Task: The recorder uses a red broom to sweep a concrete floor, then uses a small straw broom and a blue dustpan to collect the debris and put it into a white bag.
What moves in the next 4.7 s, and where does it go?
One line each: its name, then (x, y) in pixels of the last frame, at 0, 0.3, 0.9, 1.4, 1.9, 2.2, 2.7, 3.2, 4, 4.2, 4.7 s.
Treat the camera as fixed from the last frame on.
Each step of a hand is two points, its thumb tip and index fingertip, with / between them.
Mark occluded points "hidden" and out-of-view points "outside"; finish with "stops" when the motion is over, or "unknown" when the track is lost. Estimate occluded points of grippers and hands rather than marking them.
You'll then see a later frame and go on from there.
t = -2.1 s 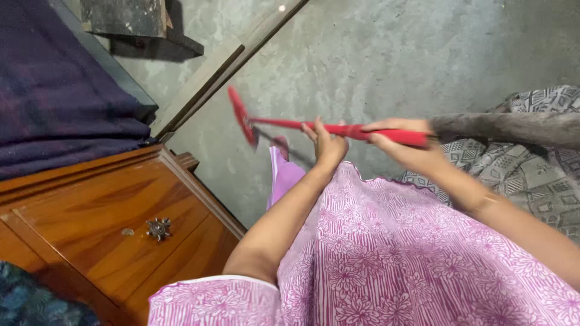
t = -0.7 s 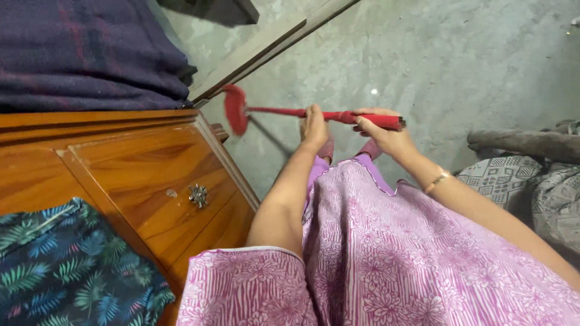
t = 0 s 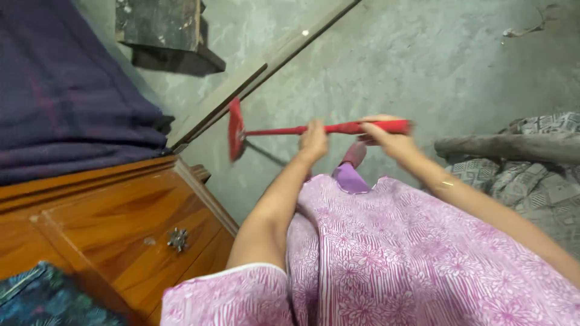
red long-handled broom: (304, 130) (351, 97) (502, 21) (431, 86) (499, 57) (474, 63) (395, 48) outside (348, 149) (345, 127) outside
left hand: (322, 136)/(319, 124) (367, 112)/(364, 99) (480, 55)/(488, 45) (423, 102)/(424, 94) (482, 82)/(488, 71) (461, 86)/(464, 78) (398, 75)/(401, 74) (464, 34)/(460, 25) (331, 140)/(363, 140) (346, 99)/(371, 97) outside
right hand: (367, 125)/(361, 122) (423, 97)/(417, 95) (561, 46)/(563, 40) (522, 100)/(520, 93) (570, 83)/(571, 71) (569, 87)/(565, 78) (466, 47)/(463, 47) (474, 22)/(504, 5) (344, 146)/(338, 141) (338, 138)/(329, 133) (402, 7)/(392, 4)

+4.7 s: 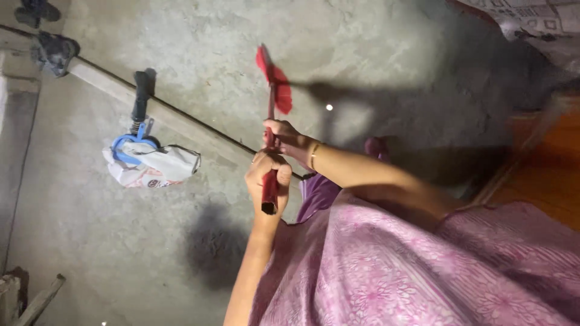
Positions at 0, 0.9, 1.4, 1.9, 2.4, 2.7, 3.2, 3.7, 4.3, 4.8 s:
red long-handled broom: (270, 127) (289, 57) (300, 34) (304, 34) (323, 119) (317, 101) (282, 64) (223, 17) (280, 34) outside
left hand: (294, 162)/(284, 170) (328, 77)/(315, 88) (299, 41)/(302, 57) (339, 92)/(314, 86) (314, 114)/(321, 112) (305, 101)/(313, 98) (283, 50)/(286, 52) (238, 3)/(236, 13) (282, 22)/(281, 22) outside
right hand: (264, 122)/(266, 132) (318, 73)/(319, 81) (297, 60)/(298, 67) (311, 27)/(316, 32) (344, 98)/(316, 101) (299, 53)/(301, 61) (272, 1)/(272, 11) outside outside outside

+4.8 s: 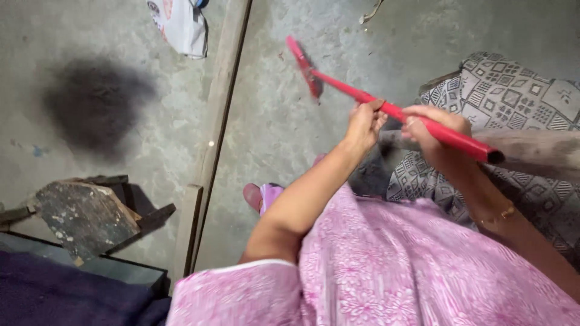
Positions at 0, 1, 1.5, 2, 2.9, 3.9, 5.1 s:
red long-handled broom: (367, 98) (347, 93) (315, 15) outside (334, 66) (318, 99) (367, 43)
left hand: (381, 101)/(378, 100) (356, 88)/(351, 91) (331, 20)/(324, 27) outside (344, 76)/(341, 74) (305, 81)/(311, 93) (350, 18)/(356, 16)
right hand: (414, 121)/(405, 113) (404, 80)/(391, 84) outside outside (372, 67)/(368, 65) (319, 98)/(309, 95) (356, 36)/(351, 36)

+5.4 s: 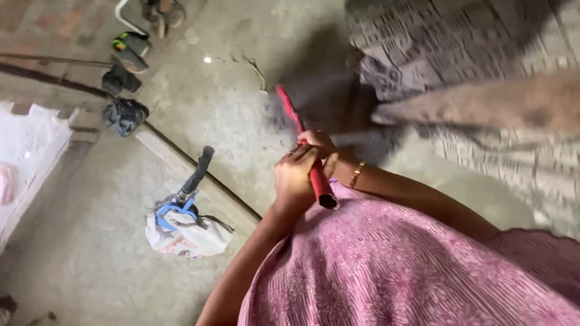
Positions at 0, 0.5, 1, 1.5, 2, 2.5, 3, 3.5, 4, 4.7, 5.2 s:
red long-handled broom: (305, 143) (257, 45) outside (162, 12) outside outside outside outside outside outside outside
left hand: (334, 156)/(320, 156) (294, 47)/(280, 48) outside outside outside outside outside outside outside outside outside
right hand: (307, 117)/(304, 126) (261, 55)/(269, 65) (213, 9)/(216, 10) (197, 20)/(189, 29) (190, 15)/(190, 18) outside outside outside (258, 10)/(266, 8) outside outside

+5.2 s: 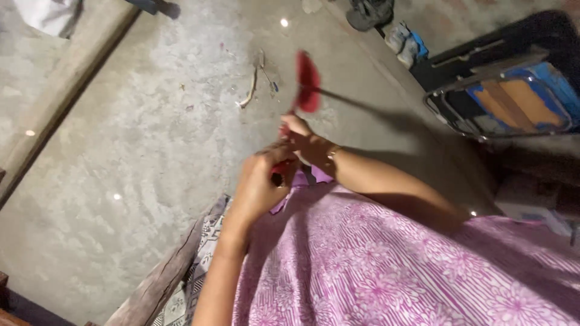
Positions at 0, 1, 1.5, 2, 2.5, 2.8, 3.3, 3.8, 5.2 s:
red long-handled broom: (290, 122) (323, 41) (323, 110) (308, 62) (259, 45) (223, 102) (233, 88) (202, 62) (300, 36)
left hand: (295, 170)/(298, 154) (357, 96)/(349, 91) (315, 129)/(319, 128) (315, 50)/(320, 46) (271, 34)/(275, 33) (217, 103)/(219, 104) (222, 75)/(221, 75) (184, 50)/(174, 63) (326, 10)/(319, 16)
right hand: (282, 117)/(283, 124) (364, 32)/(357, 40) (400, 127)/(366, 124) (365, 41)/(350, 44) outside (255, 82)/(242, 85) (209, 91)/(199, 91) (174, 56)/(164, 50) outside

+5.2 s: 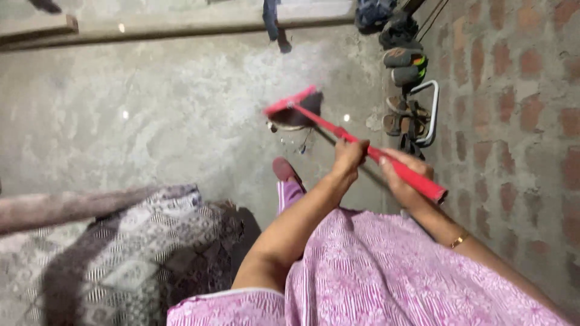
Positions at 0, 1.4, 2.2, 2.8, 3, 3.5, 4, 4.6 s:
red long-handled broom: (346, 136) (430, 81) (406, 112) stops
small straw broom with black handle: (270, 16) (270, 16) (270, 16) (270, 16) (270, 16) outside outside (287, 76)
blue dustpan: hidden outside outside outside outside outside outside (236, 11)
left hand: (367, 140)/(361, 139) (269, 177)/(273, 174) (184, 107)/(190, 108) outside outside outside outside (226, 14)/(223, 16)
right hand: (381, 159)/(382, 150) (558, 21)/(552, 19) (327, 74)/(324, 75) (277, 28)/(277, 33) (276, 17)/(273, 19) outside (266, 12)/(273, 10) (235, 56)/(245, 71)

